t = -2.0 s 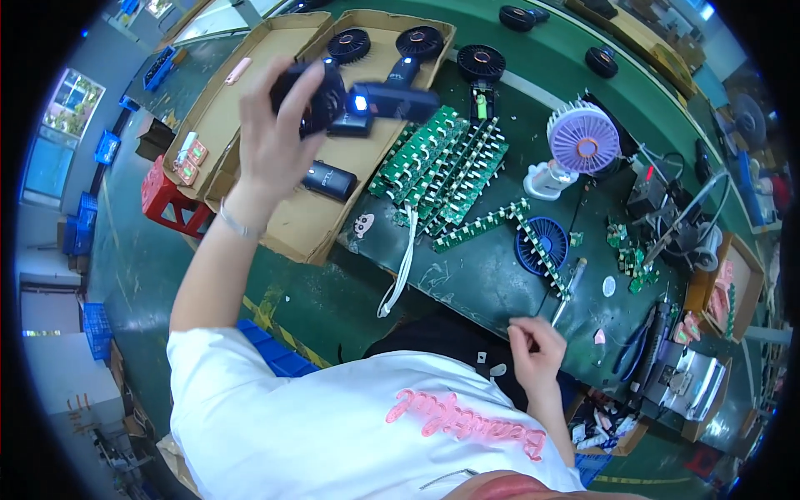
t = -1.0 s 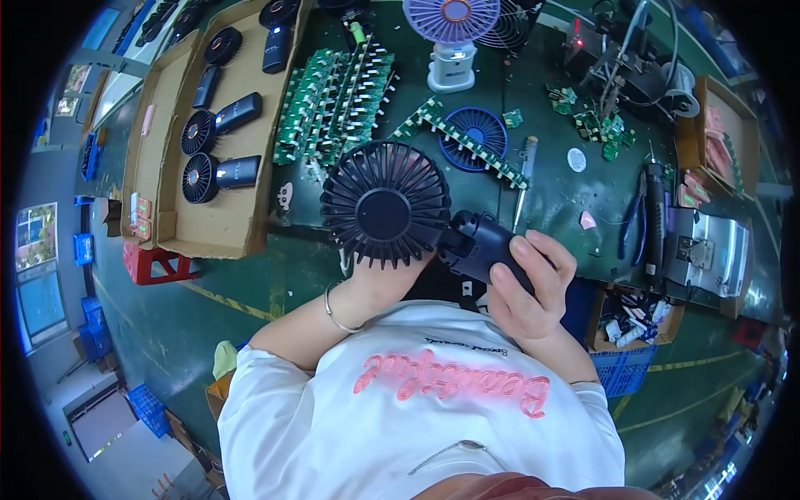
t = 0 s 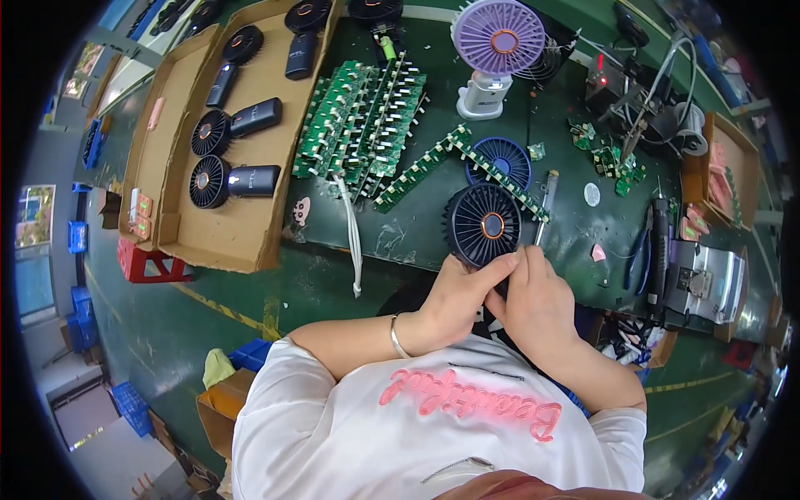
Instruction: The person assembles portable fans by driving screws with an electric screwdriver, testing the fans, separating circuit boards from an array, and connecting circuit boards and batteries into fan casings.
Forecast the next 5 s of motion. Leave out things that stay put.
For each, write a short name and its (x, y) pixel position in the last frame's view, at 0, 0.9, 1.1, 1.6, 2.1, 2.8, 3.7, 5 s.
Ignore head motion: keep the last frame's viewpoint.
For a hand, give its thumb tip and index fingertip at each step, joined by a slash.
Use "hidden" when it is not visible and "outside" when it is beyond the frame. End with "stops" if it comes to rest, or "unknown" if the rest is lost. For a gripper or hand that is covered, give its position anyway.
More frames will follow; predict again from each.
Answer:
dark navy fan head: (485, 225) (494, 234) (482, 222) (468, 209) (453, 206) (454, 200) (436, 181) (436, 181)
navy fan handle front cover: hidden hidden (526, 278) (594, 242) stops
navy handle casing with green battery: hidden hidden (496, 302) (482, 309) (486, 295) (478, 280) hidden (563, 249)
small green circuit board: hidden hidden (497, 276) (482, 269) (510, 257) (488, 261) (484, 243) (462, 248)
left hand: (512, 260)/(517, 251) (511, 271)/(516, 268) (499, 259)/(508, 255) (475, 238)/(489, 245) (469, 233)/(493, 239) (462, 275)/(454, 252) (483, 260)/(485, 252) (143, 196)/(149, 201)
right hand: (492, 288)/(519, 252) (492, 299)/(519, 267) (518, 287)/(545, 253) (498, 296)/(491, 279) (521, 255)/(519, 253) (514, 244)/(509, 239) (510, 252)/(506, 246) (595, 256)/(601, 246)

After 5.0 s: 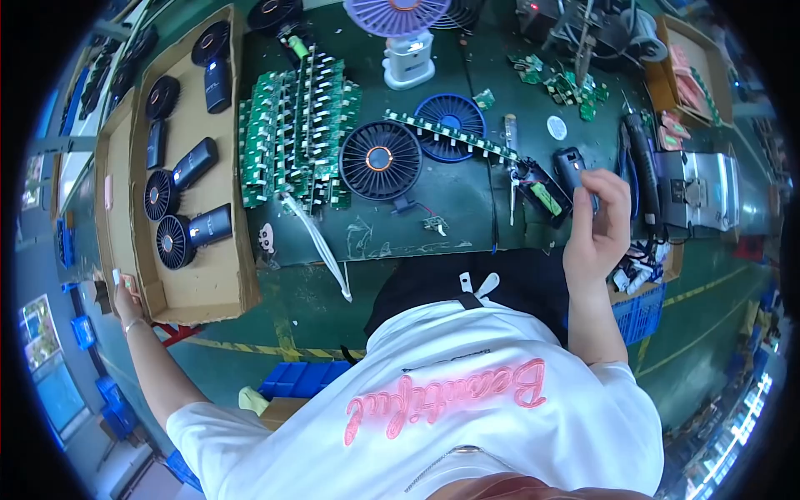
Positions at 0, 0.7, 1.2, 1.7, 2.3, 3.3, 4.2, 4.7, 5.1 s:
pink casing with green battery: hidden hidden hidden (405, 317) (501, 245) (478, 204) (472, 229) (450, 230) (459, 250)
small green circuit board: (435, 225) (435, 225) (435, 225) (435, 225) (435, 225) (440, 235) (449, 251) (464, 238) (481, 225)
left hand: (122, 270)/(130, 272) (122, 259)/(129, 263) (110, 276)/(114, 277) (358, 282)/(335, 253) (482, 269)/(488, 257) (437, 238)/(443, 222) (450, 246)/(450, 243) (468, 250)/(451, 195) (413, 216)/(382, 180)
right hand: (580, 193)/(583, 180) (588, 200)/(589, 191) (576, 189)/(575, 181) (464, 254)/(450, 236) (516, 278)/(519, 261) (470, 233)/(468, 222) (465, 247)/(470, 246) (470, 252)/(469, 226) (478, 240)/(481, 213)

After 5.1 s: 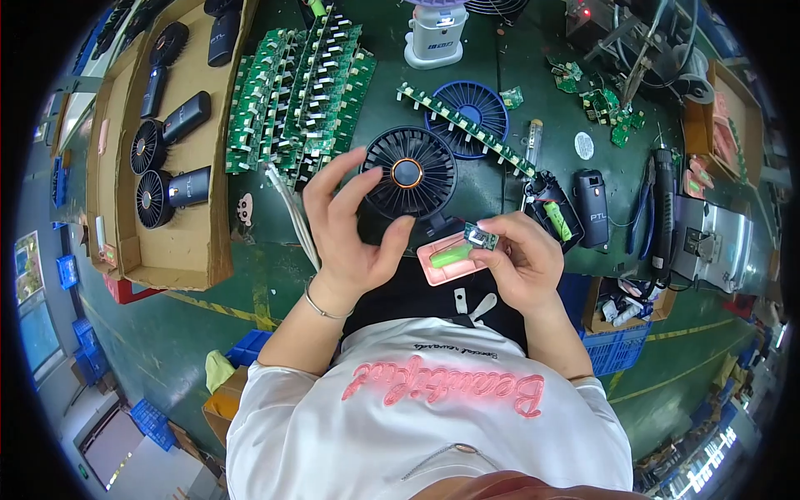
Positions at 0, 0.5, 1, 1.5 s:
left hand: (406, 214)/(376, 170) (426, 211)/(386, 148) (438, 220)/(395, 146) (436, 218)/(400, 146)

